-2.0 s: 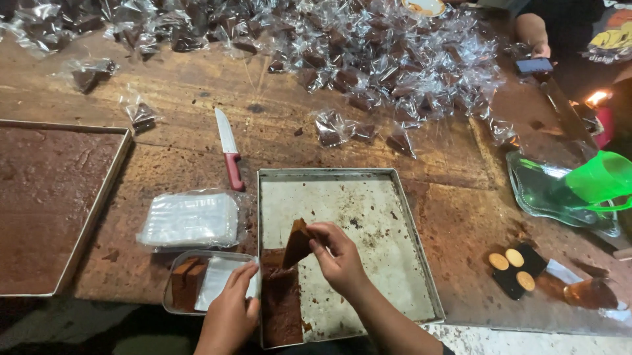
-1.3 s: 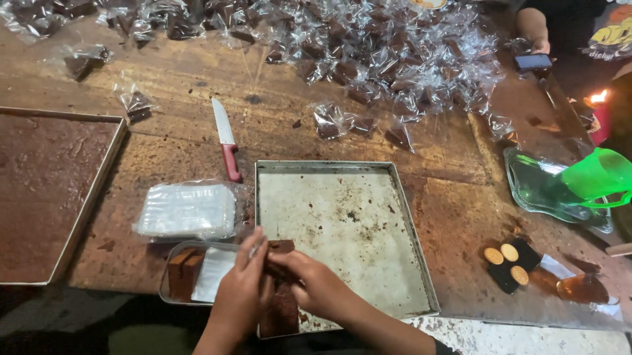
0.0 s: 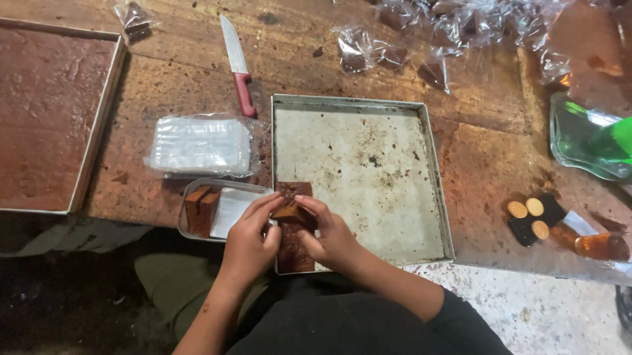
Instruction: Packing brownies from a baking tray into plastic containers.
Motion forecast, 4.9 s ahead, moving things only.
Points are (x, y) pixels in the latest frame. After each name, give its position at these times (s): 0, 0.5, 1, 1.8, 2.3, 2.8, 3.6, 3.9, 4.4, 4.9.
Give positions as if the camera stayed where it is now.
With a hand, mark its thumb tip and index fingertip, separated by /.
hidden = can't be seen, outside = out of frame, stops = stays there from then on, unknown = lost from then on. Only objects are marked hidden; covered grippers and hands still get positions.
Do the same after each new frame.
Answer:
brownie wedge: (290, 212) (313, 205) (309, 211) hidden hidden hidden hidden hidden hidden hidden
brownie wedge: hidden hidden hidden hidden hidden hidden (290, 207) (330, 184) (308, 197) hidden
left hand: (270, 227)/(282, 200) (256, 226)/(248, 210) (269, 215)/(275, 208) (269, 230)/(269, 222) (262, 219)/(265, 189) (268, 218)/(269, 178) (268, 231)/(267, 223) (263, 228)/(276, 214) (308, 244)/(322, 227) (261, 234)/(265, 228)
right hand: (299, 229)/(296, 198) (309, 216)/(313, 199) (313, 214)/(309, 202) (313, 174)/(310, 153) (305, 215)/(290, 200) (301, 229)/(289, 215) (306, 215)/(284, 183) (333, 196)/(331, 178) (313, 212)/(304, 189) (288, 224)/(298, 211)

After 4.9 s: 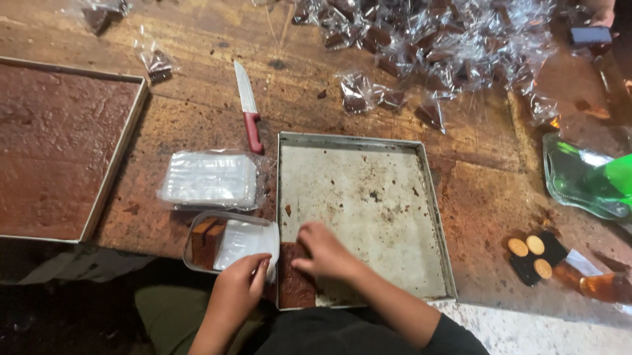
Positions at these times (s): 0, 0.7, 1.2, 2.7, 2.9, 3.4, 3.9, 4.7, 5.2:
brownie wedge: (294, 251) (300, 239) hidden hidden hidden hidden hidden hidden hidden
brownie wedge: hidden hidden hidden (293, 285) (293, 285) (294, 289) (312, 242) hidden hidden
brownie wedge: hidden hidden hidden (310, 304) (310, 304) (310, 304) (310, 304) (310, 304) (310, 262)
left hand: (265, 268)/(269, 261) (306, 285)/(323, 259) (255, 267)/(260, 263) (247, 256)/(232, 257) (251, 252)/(233, 246) (252, 252)/(262, 236) (264, 269)/(279, 245) (266, 268)/(269, 255) (270, 276)/(283, 245)
right hand: (292, 258)/(301, 245) (324, 251)/(307, 232) (308, 256)/(304, 231) (385, 195)/(382, 185) (291, 291)/(303, 270) (301, 296)/(306, 288) (322, 258)/(316, 248) (321, 269)/(309, 240) (315, 269)/(312, 254)

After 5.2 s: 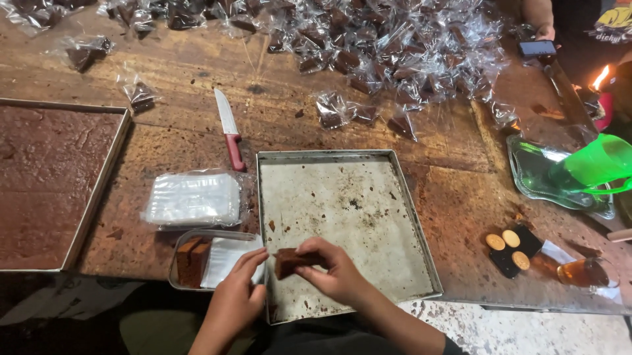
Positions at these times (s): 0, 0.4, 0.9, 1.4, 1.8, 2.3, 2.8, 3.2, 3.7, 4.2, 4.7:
round biscuit: (520, 260) (520, 260) (520, 260) (521, 258) (609, 269) (603, 280) (599, 275) (604, 273) (568, 259) hidden hidden
brownie wedge: (292, 262) (322, 262) hidden hidden hidden hidden hidden hidden hidden hidden hidden
small clear plastic bag: (259, 250) (319, 266) hidden hidden hidden hidden hidden hidden hidden hidden hidden
left hand: (257, 285)/(268, 254) (307, 305)/(326, 284) (327, 309)/(333, 301) (311, 292)/(316, 287) (304, 290)/(310, 283) (304, 290)/(311, 282) (305, 291)/(311, 283) (302, 292)/(308, 283) stops
right hand: (299, 272)/(295, 256) (332, 260)/(311, 240) (492, 243)/(502, 240) (522, 262)/(527, 266) (620, 279)/(618, 275) (599, 278)/(606, 288) (604, 279)/(602, 281) (618, 280)/(626, 291) (589, 266)/(572, 257) outside/(484, 349) (407, 332)/(398, 338)

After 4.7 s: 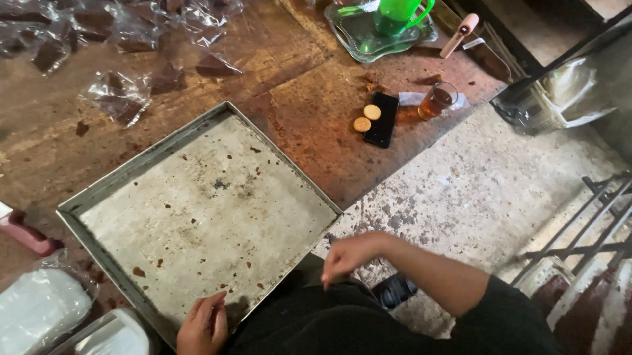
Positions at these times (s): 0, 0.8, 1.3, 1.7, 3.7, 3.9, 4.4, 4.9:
metal baking tray full of brownie: hidden hidden hidden hidden outside outside (190, 200) (197, 188)
left hand: (221, 307)/(225, 293) (218, 311)/(222, 297) (220, 308)/(224, 295) (218, 307)/(222, 292) outside outside (158, 310)/(149, 292) (207, 315)/(201, 317)
right hand: (324, 273)/(322, 280) (358, 133)/(386, 116) (393, 213)/(389, 210) (448, 159)/(398, 147) (294, 265)/(291, 269) (300, 253)/(293, 239) (343, 193)/(352, 167) (267, 241)/(265, 233)

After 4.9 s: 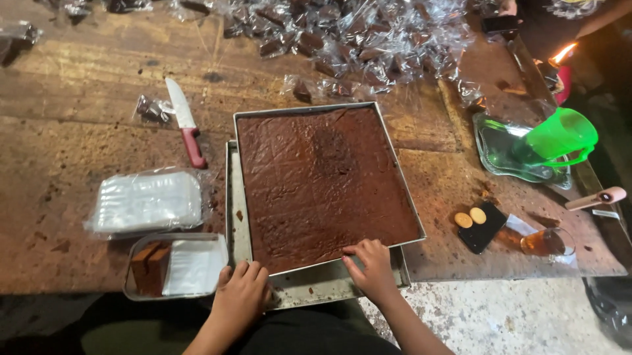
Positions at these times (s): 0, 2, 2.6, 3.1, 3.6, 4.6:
metal baking tray full of brownie: (322, 187) (317, 218) stops
brownie wedge: hidden hidden hidden (311, 231) (299, 207) hidden
right hand: (344, 261)/(344, 254) (245, 221)/(246, 200) (251, 243)/(254, 223) (314, 225)/(309, 215) (299, 222)/(300, 196) (297, 234)/(295, 213)

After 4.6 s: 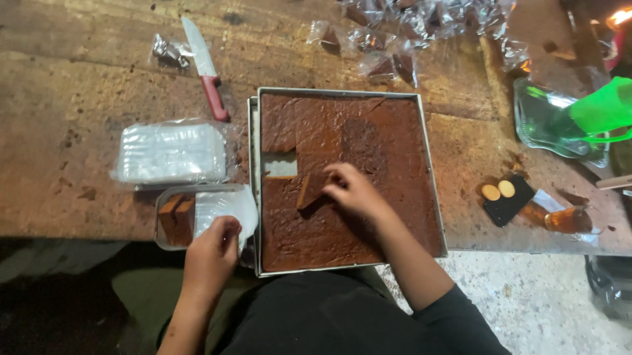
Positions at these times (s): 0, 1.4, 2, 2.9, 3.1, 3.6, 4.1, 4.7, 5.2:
brownie wedge: (312, 191) (282, 201) hidden hidden hidden hidden hidden hidden hidden
brownie wedge: hidden hidden (278, 181) (259, 214) (281, 198) hidden hidden hidden hidden
brownie wedge: hidden hidden hidden hidden hidden (279, 200) (303, 171) (270, 194) hidden
small clear plastic bag: (235, 212) (281, 204) hidden hidden hidden hidden hidden hidden hidden
small clear plastic bag: hidden hidden (237, 224) (254, 205) (285, 202) hidden hidden hidden hidden
small clear plastic bag: hidden hidden hidden hidden hidden hidden (234, 210) (276, 189) hidden
left hand: (237, 234)/(239, 228) (297, 239)/(310, 217) (243, 221)/(244, 215) (253, 225)/(258, 192) (299, 249)/(317, 226) (249, 223)/(230, 210) (221, 217)/(232, 196) (290, 228)/(303, 196) (246, 221)/(235, 196)
right hand: (324, 193)/(323, 171) (291, 233)/(272, 194) (282, 195)/(281, 182) (303, 230)/(262, 217) (295, 200)/(290, 175) (293, 189)/(272, 188) (313, 181)/(294, 168) (296, 214)/(289, 191) (397, 130)/(415, 93)

